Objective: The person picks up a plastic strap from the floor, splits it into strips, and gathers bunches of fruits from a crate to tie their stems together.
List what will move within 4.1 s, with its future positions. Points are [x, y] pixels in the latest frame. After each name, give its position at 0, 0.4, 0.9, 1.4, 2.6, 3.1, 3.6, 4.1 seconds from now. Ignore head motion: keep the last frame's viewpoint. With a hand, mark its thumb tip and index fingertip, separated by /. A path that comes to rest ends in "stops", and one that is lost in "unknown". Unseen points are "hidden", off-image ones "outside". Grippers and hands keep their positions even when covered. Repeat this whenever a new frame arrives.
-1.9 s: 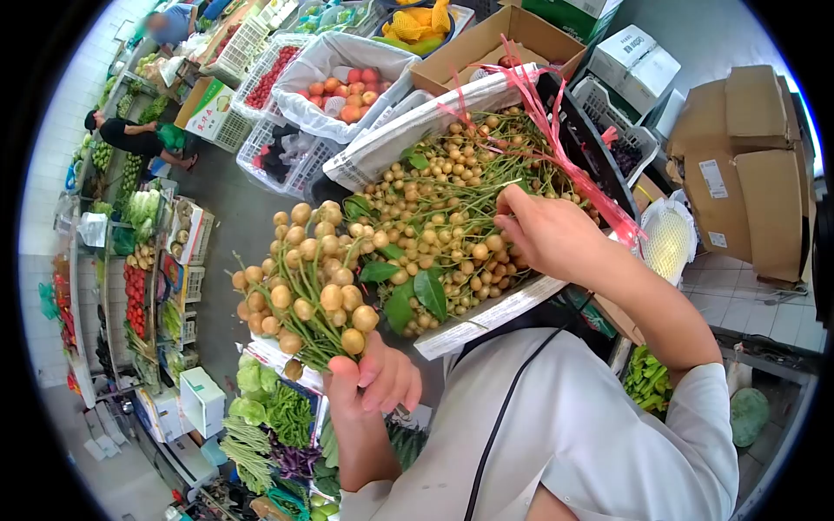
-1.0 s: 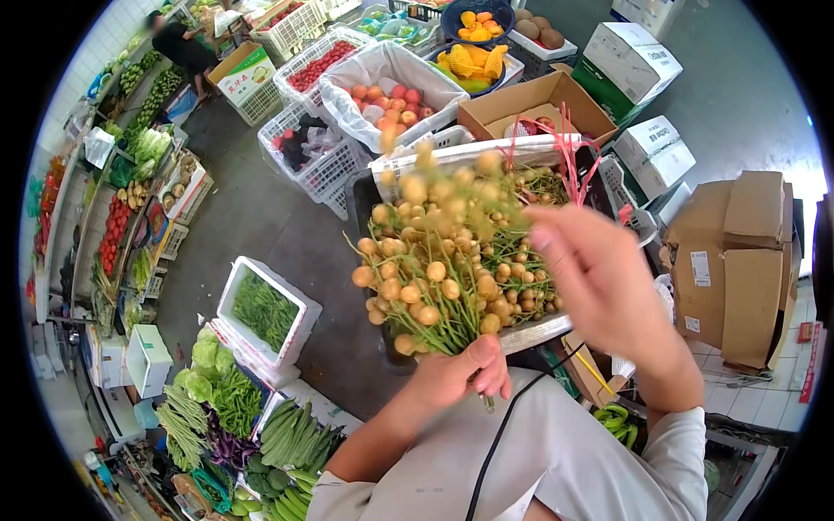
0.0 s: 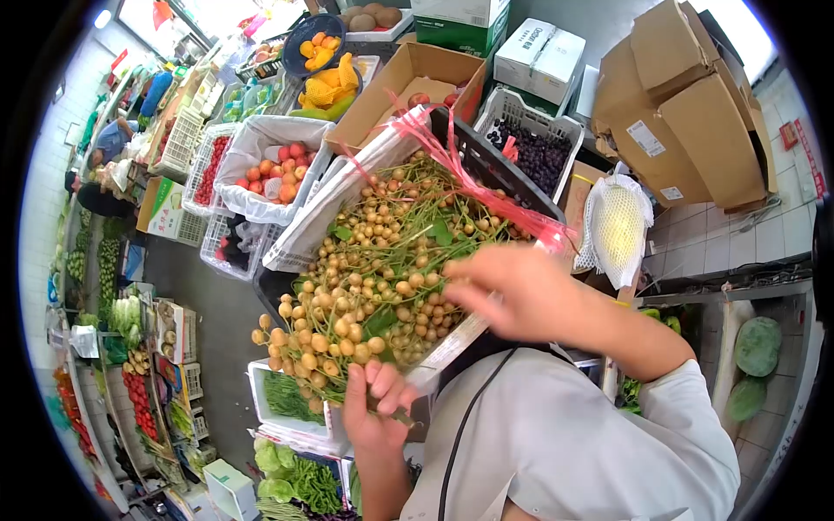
large bunch of yellow fruit on green stems: [328, 339] [304, 344] [294, 353] [329, 287] [383, 331] [367, 348] [382, 337] [377, 332]
thin red plastic strip: hidden [442, 157] [419, 223] [419, 286] [324, 320] [393, 391] [471, 315] [391, 373]
left hand: [347, 362]/[370, 376] [320, 387]/[350, 410] [316, 386]/[343, 407] [357, 325]/[396, 322] [313, 371]/[305, 371] [272, 383]/[275, 391] [284, 366]/[288, 376] [280, 344]/[286, 363]
right hand: [457, 297]/[457, 281] [462, 199]/[459, 196] [450, 229]/[451, 223] [431, 360]/[424, 350] [404, 295]/[388, 276] [554, 373]/[566, 358] [680, 182]/[644, 169] [496, 345]/[503, 328]

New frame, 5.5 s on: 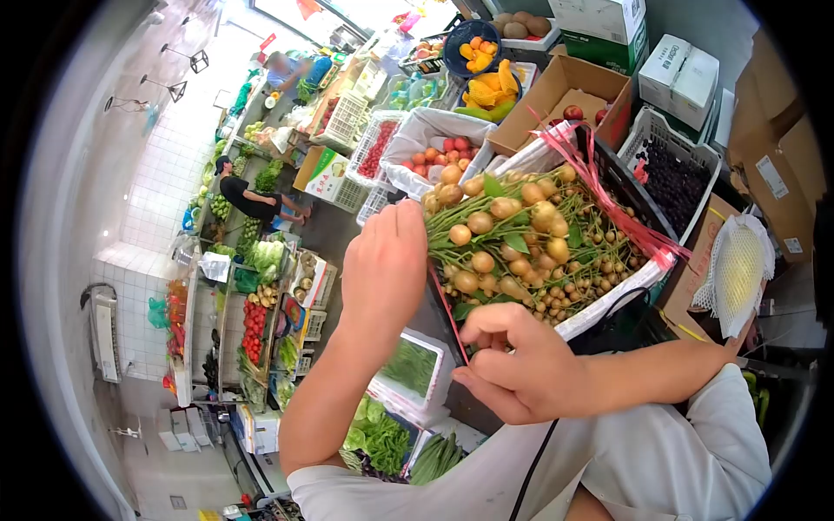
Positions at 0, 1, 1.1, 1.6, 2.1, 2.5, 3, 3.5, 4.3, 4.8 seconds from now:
large bunch of yellow fruit on green stems: [495, 234] [504, 267] [508, 269] [549, 329] [536, 225] [526, 233] [563, 313] [617, 265] [534, 268] [532, 283]
thin red plastic strip: [447, 310] [470, 322] [474, 326] [466, 309] [440, 259] [473, 272] [500, 294] [510, 304] [522, 316] [528, 333]
left hand: [412, 231]/[412, 224] [431, 255]/[430, 258] [434, 259]/[434, 261] [451, 284]/[444, 323] [446, 252]/[427, 236] [446, 246]/[444, 239] [489, 289]/[489, 283] [551, 320]/[533, 286] [509, 309]/[512, 309] [518, 328]/[524, 325]
right hand: [460, 376]/[487, 377] [493, 368]/[510, 366] [497, 374]/[513, 371] [476, 264]/[506, 254] [473, 308]/[499, 342] [498, 297]/[521, 318] [515, 254]/[531, 243] [531, 319]/[553, 341] [544, 337]/[552, 341] [534, 359]/[547, 352]

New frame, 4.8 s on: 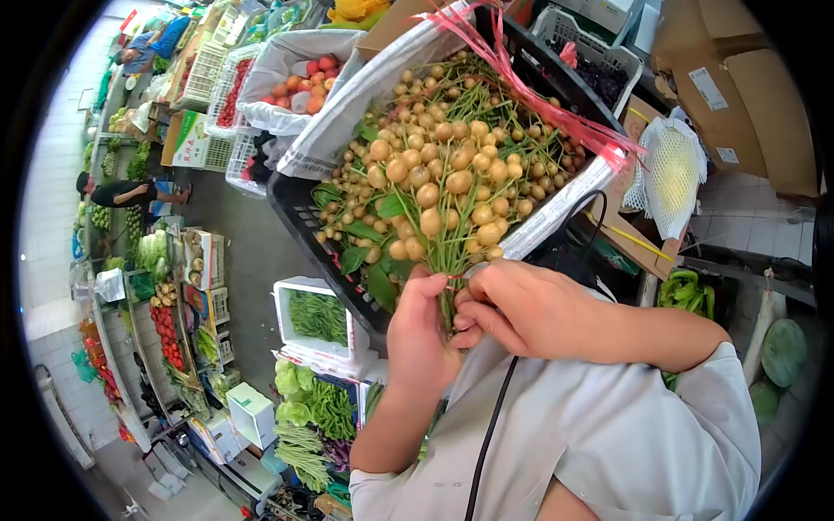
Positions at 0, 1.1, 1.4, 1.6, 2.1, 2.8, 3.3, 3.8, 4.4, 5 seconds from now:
large bunch of yellow fruit on green stems: [443, 206] [478, 201] [475, 194] [471, 192] [480, 189] [482, 192] [486, 194] [487, 193] [498, 183] [501, 188]
thin red plastic strip: [453, 281] [471, 276] [495, 274] [493, 272] [493, 267] [478, 277] [482, 277] [488, 273] [499, 263] [500, 272]
left hand: [437, 276]/[444, 270] [479, 274]/[479, 267] [476, 272]/[474, 276] [475, 269]/[473, 271] [480, 265]/[485, 264] [478, 289]/[486, 261] [484, 280]/[493, 259] [480, 270]/[482, 270] [497, 275]/[493, 251] [486, 254]/[477, 254]
right hand: [472, 319]/[490, 306] [503, 300]/[516, 302] [529, 293]/[551, 297] [524, 293]/[550, 294] [518, 283]/[529, 283] [509, 286]/[521, 291] [509, 297]/[525, 300] [510, 285]/[524, 291] [523, 264]/[526, 262] [522, 289]/[523, 279]

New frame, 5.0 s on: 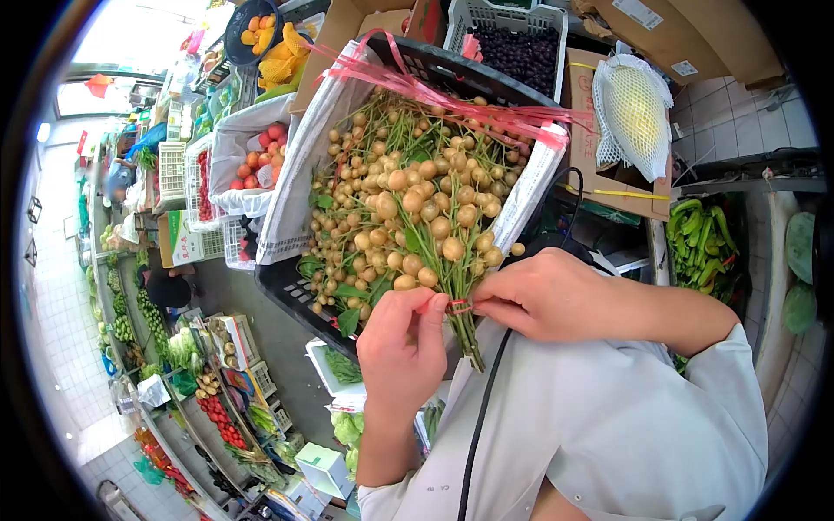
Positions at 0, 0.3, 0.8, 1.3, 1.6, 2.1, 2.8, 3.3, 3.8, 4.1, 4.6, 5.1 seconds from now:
thin red plastic strip: [460, 306] [458, 303] [451, 296] [454, 299] [457, 300] [455, 300] [464, 300] [467, 306] [466, 299] [467, 295] stops
left hand: [439, 296]/[432, 298] [436, 293]/[441, 298] [441, 298]/[449, 299] [442, 292]/[440, 297] [448, 292]/[443, 292] [440, 299]/[449, 297] [450, 297]/[452, 294] [450, 296]/[450, 293] [448, 296]/[448, 294] [441, 295]/[443, 299] [436, 296]/[439, 301] [456, 303]/[468, 296]
right hand: [487, 314]/[489, 302] [490, 320]/[490, 309] [475, 291]/[467, 283] [480, 310]/[475, 297] [471, 311]/[472, 295] [473, 306]/[477, 290] [482, 314]/[491, 304] [488, 323]/[483, 285] [489, 314]/[498, 304] [503, 299]/[516, 292] [517, 298]/[521, 288] [469, 292]/[470, 291]

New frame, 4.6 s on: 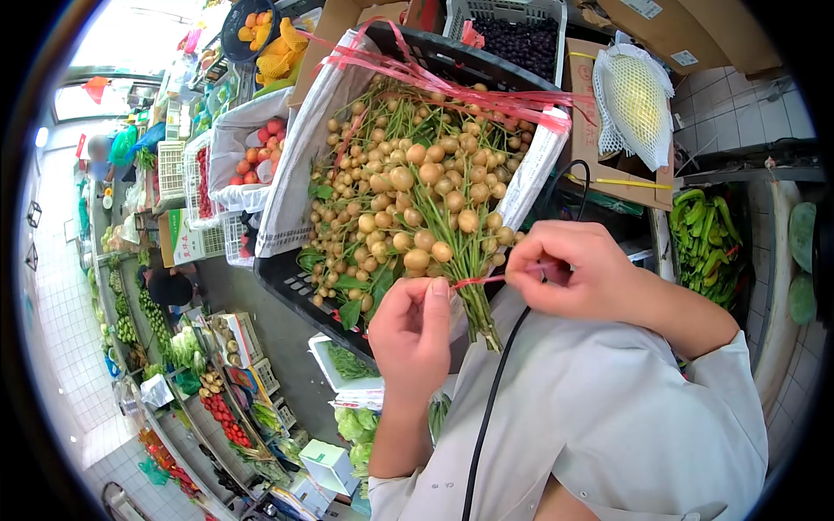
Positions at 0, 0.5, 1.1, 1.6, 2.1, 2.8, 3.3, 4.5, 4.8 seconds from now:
thin red plastic strip: [477, 280] [475, 277] [458, 282] [457, 259] [455, 275] [459, 278] [457, 282] [465, 274] [465, 271]
left hand: [439, 282]/[442, 288] [460, 289]/[472, 282] [446, 291]/[450, 282] [444, 283]/[448, 273] [446, 284]/[443, 276] [440, 280]/[443, 275] [447, 281]/[443, 281] [448, 279]/[460, 270] [455, 280]/[463, 268]
right hand: [523, 283]/[527, 273] [473, 277]/[475, 276] [482, 294]/[478, 280] [500, 298]/[469, 279] [480, 287]/[470, 269] [482, 274]/[468, 258] [476, 290]/[472, 278] [487, 284]/[484, 268] [488, 288]/[488, 271]

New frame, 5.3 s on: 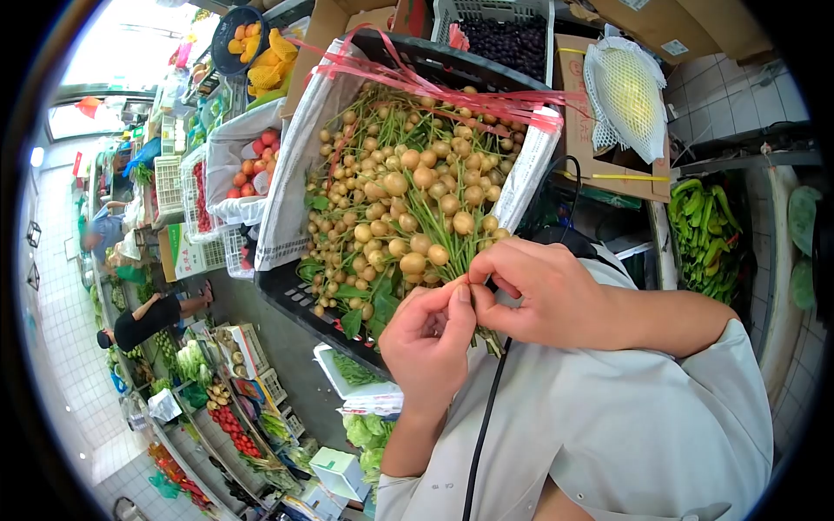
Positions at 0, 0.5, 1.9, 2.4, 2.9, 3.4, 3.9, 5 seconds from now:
large bunch of yellow fruit on green stems: [430, 216] [430, 216] [430, 215] [428, 218] [436, 225] [408, 232] [413, 209] [400, 222]
thin red plastic strip: [467, 280] [469, 282] [465, 284] [467, 284] [462, 290] [397, 274] [397, 256] hidden
left hand: [462, 292]/[461, 280] [464, 293]/[461, 280] [453, 294]/[451, 282] [437, 296]/[439, 291] [434, 315]/[424, 294] [407, 317]/[390, 297] [404, 302]/[382, 291] [407, 301]/[391, 281]
right hand: [480, 294]/[483, 278] [489, 292]/[497, 281] [487, 281]/[495, 272] [502, 269]/[519, 267] [625, 213]/[620, 216] [652, 277]/[648, 282] [640, 316]/[638, 321] [644, 302]/[651, 291]

